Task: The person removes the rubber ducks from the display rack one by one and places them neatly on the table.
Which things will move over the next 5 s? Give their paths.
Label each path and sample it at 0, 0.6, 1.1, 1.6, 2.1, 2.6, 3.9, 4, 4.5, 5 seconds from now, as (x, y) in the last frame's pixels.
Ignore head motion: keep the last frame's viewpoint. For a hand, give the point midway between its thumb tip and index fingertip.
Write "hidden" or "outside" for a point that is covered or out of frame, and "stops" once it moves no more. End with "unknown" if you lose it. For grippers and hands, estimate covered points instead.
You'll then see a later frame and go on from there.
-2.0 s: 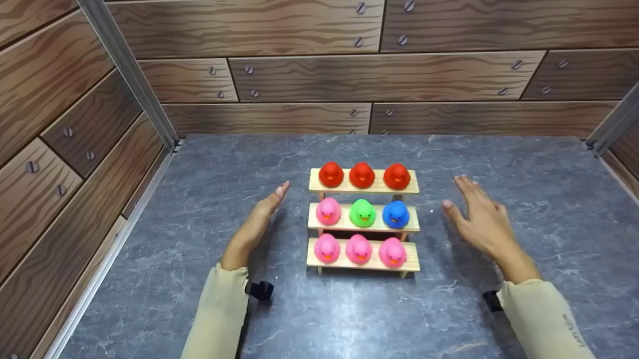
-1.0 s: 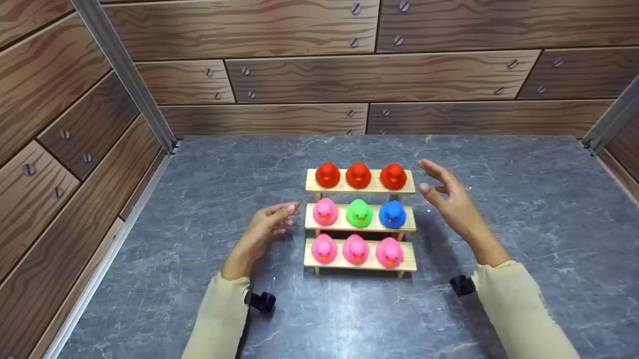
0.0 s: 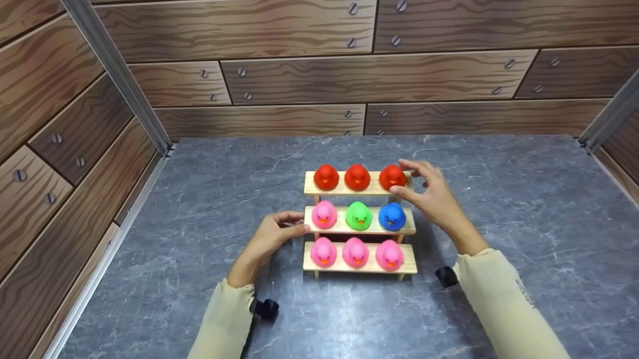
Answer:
red rubber duck: (391, 177) (392, 178) (401, 177) (420, 176) (433, 183) (436, 196) (434, 213) (432, 213) (433, 213) (426, 216)
right hand: (402, 182) (398, 182) (408, 182) (426, 182) (438, 188) (442, 200) (442, 218) (441, 217) (442, 215) (437, 194)

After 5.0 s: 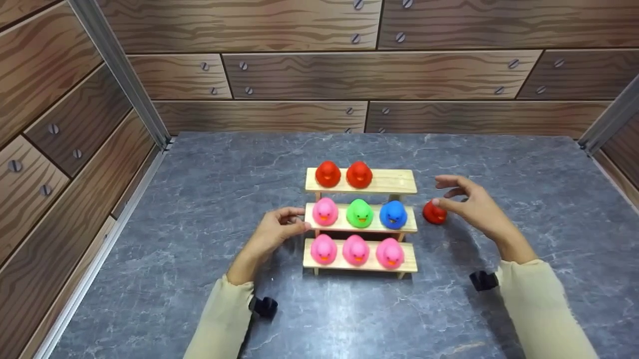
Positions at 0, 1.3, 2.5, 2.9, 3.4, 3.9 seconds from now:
red rubber duck: (358, 176) (358, 176) (359, 175) (360, 175) (363, 175) (383, 166)
right hand: (439, 193) (394, 169) (368, 178) (368, 179) (372, 178) (394, 172)

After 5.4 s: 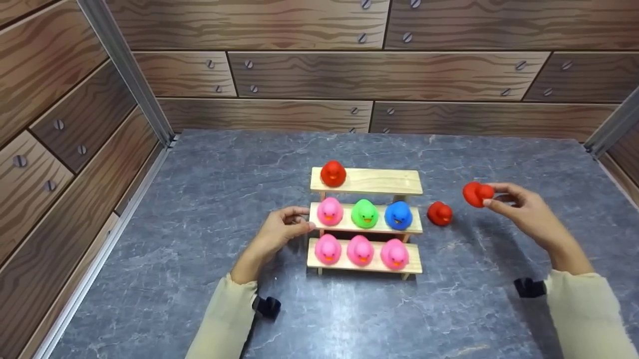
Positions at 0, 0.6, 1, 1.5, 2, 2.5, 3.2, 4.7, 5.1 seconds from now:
red rubber duck: (477, 194) (476, 208) (472, 212) stops
right hand: (488, 200) (486, 211) (480, 215) (477, 219) (477, 220) (487, 211) (469, 192) (371, 176) (359, 173)

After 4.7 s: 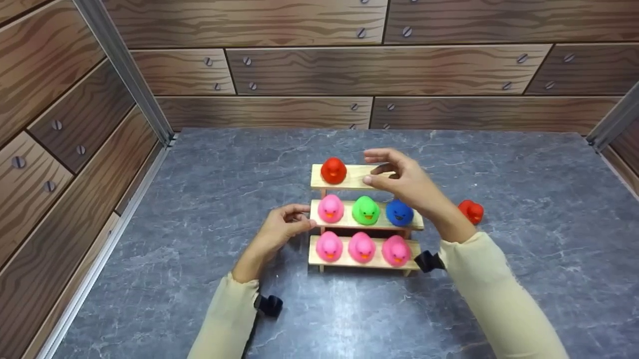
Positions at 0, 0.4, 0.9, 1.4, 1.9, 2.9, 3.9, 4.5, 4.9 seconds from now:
red rubber duck: (333, 171) (333, 171) (333, 171) (333, 171) (334, 170) (355, 166) (448, 169) (490, 179) (505, 191)
right hand: (371, 172) (360, 170) (349, 170) (340, 174) (341, 176) (366, 171) (457, 173) (497, 184) (512, 195)

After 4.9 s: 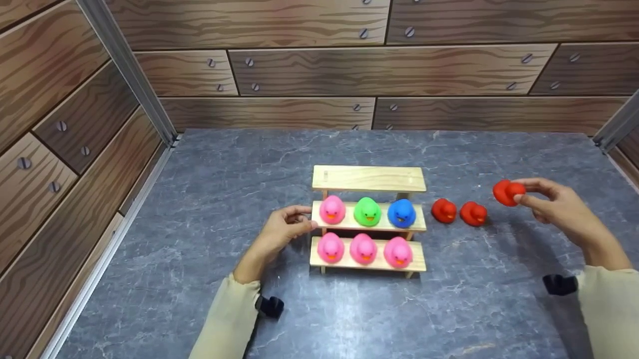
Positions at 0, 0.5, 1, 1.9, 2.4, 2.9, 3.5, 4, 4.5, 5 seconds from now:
red rubber duck: (508, 192) (511, 205) (508, 212) stops
right hand: (516, 197) (519, 206) (513, 215) (513, 217) (525, 209) (529, 197) (478, 199) (434, 213) (417, 217) (408, 218)

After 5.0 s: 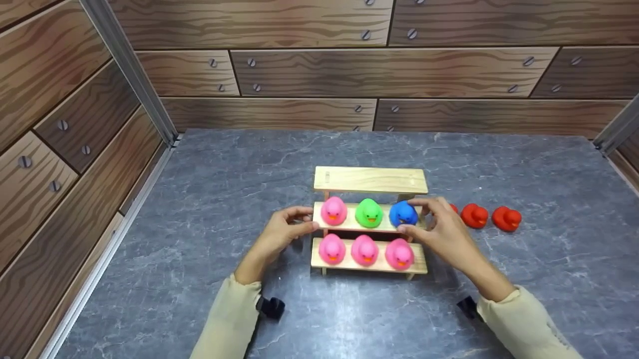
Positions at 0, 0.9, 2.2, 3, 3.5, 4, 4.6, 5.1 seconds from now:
blue rubber duck: (403, 214) (410, 215) (460, 216) (464, 229) (456, 245) (454, 251) stops
right hand: (410, 220) (415, 222) (465, 223) (471, 235) (462, 249) (459, 256) (460, 257) (459, 249)

